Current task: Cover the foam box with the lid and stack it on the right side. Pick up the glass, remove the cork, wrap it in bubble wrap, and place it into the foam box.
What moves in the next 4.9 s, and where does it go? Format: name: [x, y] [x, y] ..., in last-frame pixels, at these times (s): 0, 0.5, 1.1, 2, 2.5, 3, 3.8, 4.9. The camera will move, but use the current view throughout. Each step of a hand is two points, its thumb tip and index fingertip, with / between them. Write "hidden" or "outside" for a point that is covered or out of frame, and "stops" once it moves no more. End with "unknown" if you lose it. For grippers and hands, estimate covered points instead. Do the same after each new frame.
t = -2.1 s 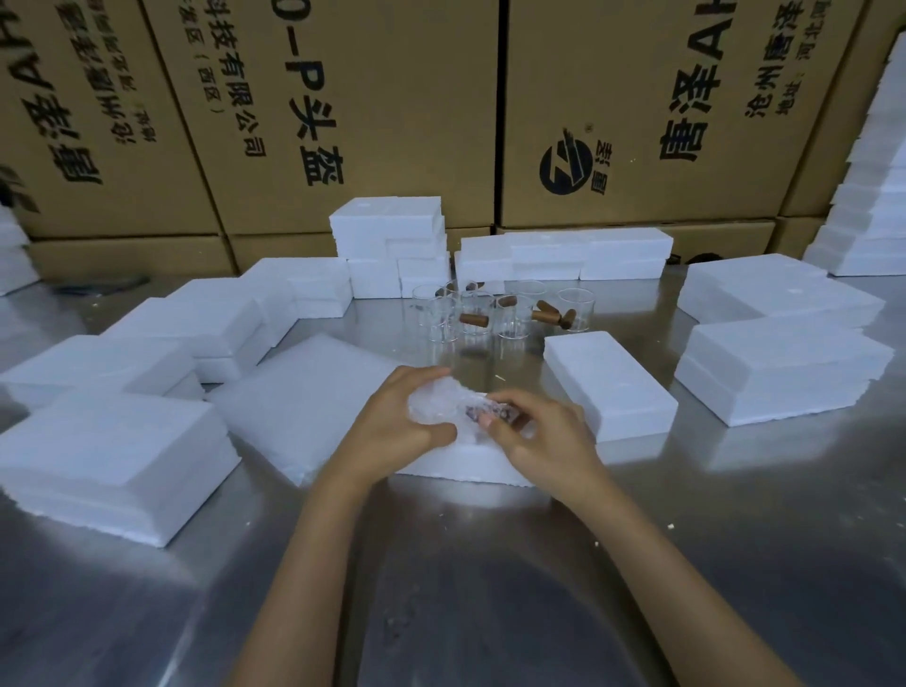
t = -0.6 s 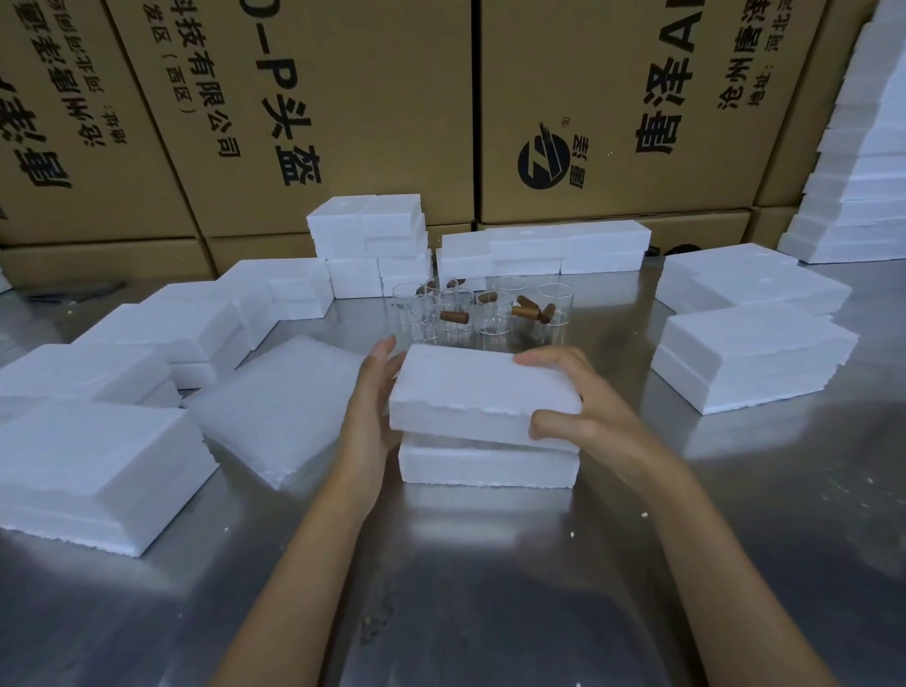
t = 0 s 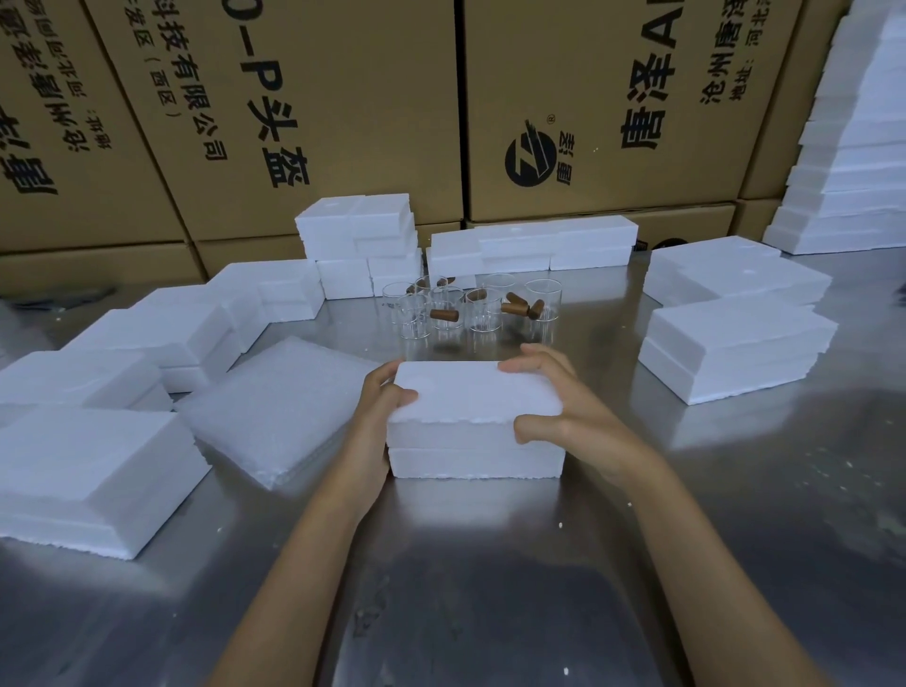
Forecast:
white foam box base: [476, 460] [480, 461] [482, 460] [484, 459] [571, 429] [620, 410] [713, 370] [687, 370]
white foam box lid: [476, 402] [476, 401] [476, 401] [476, 396] [553, 375] [597, 361] [672, 339] [686, 333]
closed white foam box: [736, 347] [736, 347] [736, 347] [736, 347] [736, 347] [736, 347] [816, 331] [817, 327]
left hand: [415, 391]/[415, 364] [411, 391]/[413, 364] [415, 391]/[411, 356] [417, 389]/[412, 353] [513, 374]/[487, 339] [561, 360]/[529, 328] [645, 334]/[604, 306] [537, 383]/[526, 361]
right hand: [516, 433]/[497, 372] [512, 427]/[499, 369] [514, 389]/[509, 362] [516, 377]/[540, 344] [627, 355]/[636, 369] [679, 351]/[697, 375] [683, 349]/[723, 362] [545, 402]/[538, 410]

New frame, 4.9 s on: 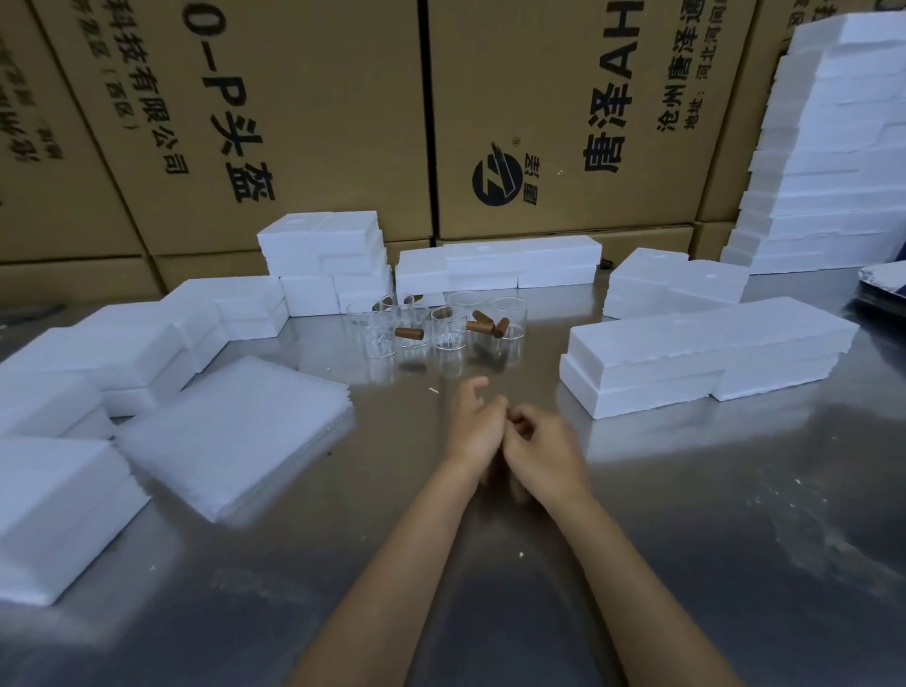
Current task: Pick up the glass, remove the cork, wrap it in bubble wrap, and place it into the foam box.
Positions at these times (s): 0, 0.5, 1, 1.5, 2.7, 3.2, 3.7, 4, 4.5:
white foam box base: [293, 262] [293, 262] [293, 262] [301, 262] [431, 452] [456, 506] [443, 481] [428, 480] [432, 460]
white foam box lid: [290, 232] [290, 232] [290, 232] [298, 232] [412, 393] [446, 438] [523, 376] [525, 395] [512, 402]
left hand: [498, 402]/[488, 380] [408, 341]/[411, 327] [267, 234]/[251, 239] [289, 225]/[287, 236] [378, 371]/[387, 376] [396, 427]/[370, 385] [383, 473]/[397, 437] [372, 452]/[398, 428] [358, 399]/[382, 399]
right hand: [505, 422]/[498, 431] [427, 358]/[424, 350] [367, 230]/[377, 245] [332, 263]/[329, 263] [465, 368]/[470, 378] [520, 399]/[523, 403] [542, 386]/[555, 386] [537, 402]/[594, 406] [451, 344]/[451, 324]

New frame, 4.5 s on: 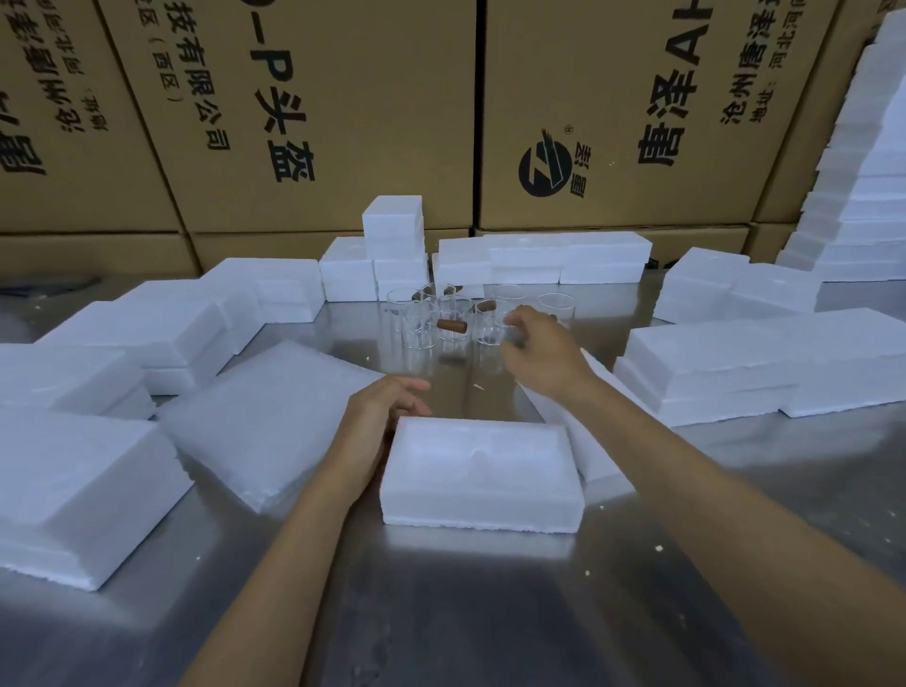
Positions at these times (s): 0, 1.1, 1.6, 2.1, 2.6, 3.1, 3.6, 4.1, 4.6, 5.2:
glass cup with wooden handle: [418, 326] [442, 327] [504, 352] [489, 350] [489, 347] [513, 352] [501, 353] [497, 363] [491, 356] [485, 348]
left hand: [408, 393]/[431, 394] [440, 376]/[396, 347] [520, 391]/[484, 324] [491, 383]/[461, 317] [488, 381]/[465, 313] [518, 391]/[476, 312] [504, 385]/[472, 315] [496, 396]/[473, 326] [507, 397]/[467, 331] [503, 369]/[462, 327]
right hand: [505, 340]/[503, 319] [502, 306]/[489, 315] [554, 336]/[534, 344] [469, 374]/[518, 343] [495, 354]/[500, 346] [514, 355]/[499, 360] [493, 363]/[512, 345] [547, 325]/[524, 335] [534, 358]/[527, 355] [530, 362]/[522, 353]

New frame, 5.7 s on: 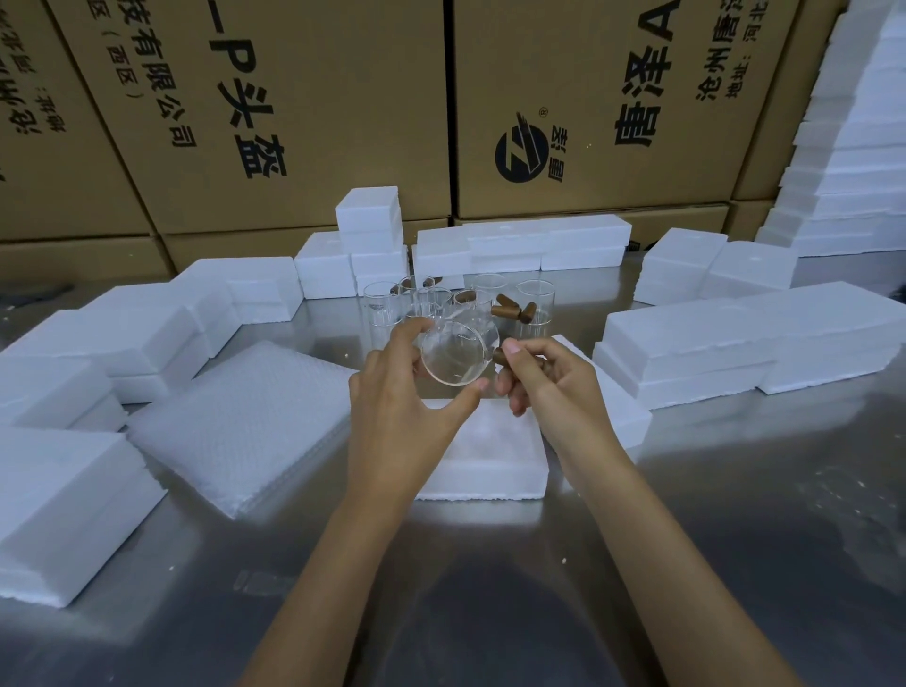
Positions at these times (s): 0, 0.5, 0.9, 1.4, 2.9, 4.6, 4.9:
glass cup with wooden handle: [459, 348] [463, 340] [509, 314] [516, 316] [504, 351] [438, 369] [389, 349]
bubble wrap sheet: hidden hidden [250, 412] [254, 404] [466, 323] [456, 355] [418, 303]
stack of bubble wrap sheets: [243, 424] [243, 424] [243, 424] [243, 424] [261, 434] stops
left hand: [490, 384]/[438, 322] [480, 379]/[433, 313] [292, 409]/[299, 383] [278, 412]/[282, 425] [451, 380]/[458, 391] [426, 335]/[398, 327] [366, 316]/[377, 300]
right hand: [511, 342]/[499, 354] [502, 348]/[479, 381] [528, 351]/[510, 360] [532, 350]/[520, 356] [501, 359]/[491, 350] [502, 362]/[486, 348] [506, 362]/[497, 338]

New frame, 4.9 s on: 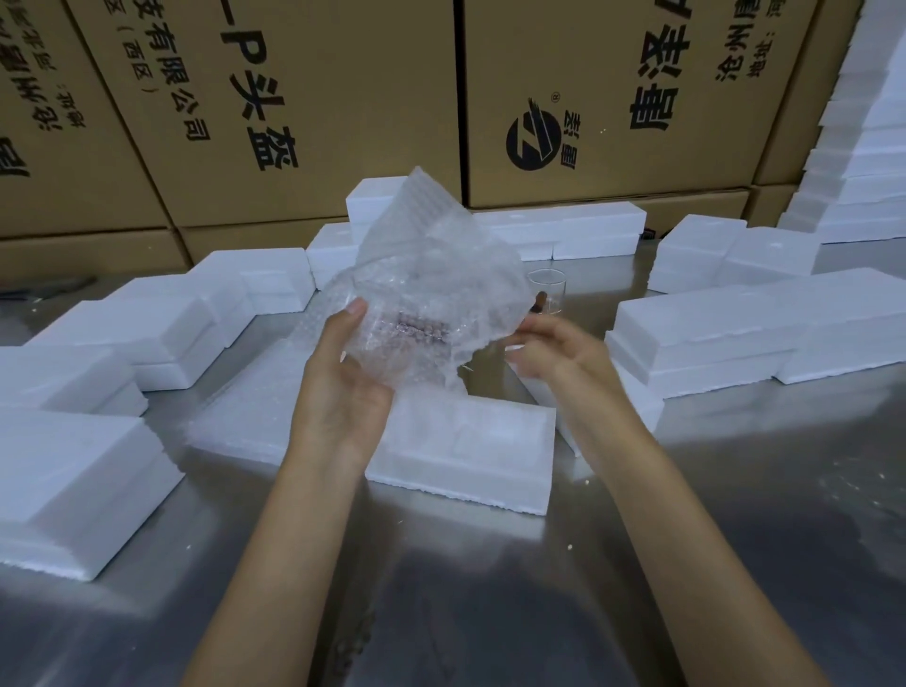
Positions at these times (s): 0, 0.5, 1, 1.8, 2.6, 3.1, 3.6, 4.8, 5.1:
white foam box lid: [627, 394] [627, 394] [627, 394] [627, 394] [627, 394] [627, 394] [627, 394] [576, 375] [441, 368]
glass cup with wooden handle: [396, 337] [439, 372] [445, 497] [440, 526] [451, 517] [382, 370] [433, 397] [436, 405] [428, 410]
bubble wrap sheet: [425, 290] [466, 316] [458, 455] [440, 523] [452, 514] [393, 364] [437, 396] [441, 403] [425, 408]
left hand: [373, 304]/[384, 288] [453, 407]/[440, 338] [476, 544]/[457, 462] [418, 514]/[447, 482] [460, 563]/[450, 512] [417, 393]/[355, 315] [436, 417]/[415, 350] [432, 394]/[423, 364] [327, 333]/[369, 326]
right hand: [513, 350]/[504, 326] [486, 343]/[495, 362] [483, 470]/[507, 476] [443, 558]/[446, 521] [481, 559]/[454, 514] [513, 472]/[500, 449] [531, 462]/[509, 439] [585, 407]/[640, 371] [540, 405]/[551, 341]

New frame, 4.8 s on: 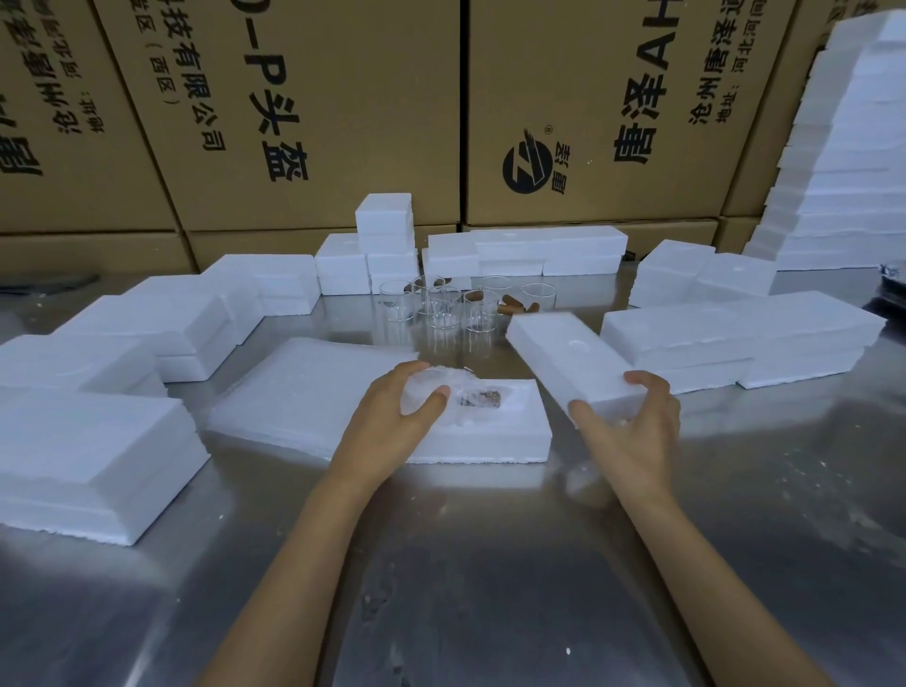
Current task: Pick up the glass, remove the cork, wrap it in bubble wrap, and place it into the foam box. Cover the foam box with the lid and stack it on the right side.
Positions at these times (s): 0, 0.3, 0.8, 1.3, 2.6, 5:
white foam box lid: [573, 364] [478, 346] [467, 373] [465, 379] [468, 387] hidden
left hand: [442, 385]/[433, 360] [356, 327]/[388, 324] [404, 363]/[401, 342] [408, 372]/[404, 341] [412, 380]/[405, 349] unknown
right hand: [575, 400]/[623, 370] [540, 393]/[550, 339] [527, 397]/[517, 353] [528, 409]/[514, 364] [516, 385]/[523, 361] unknown

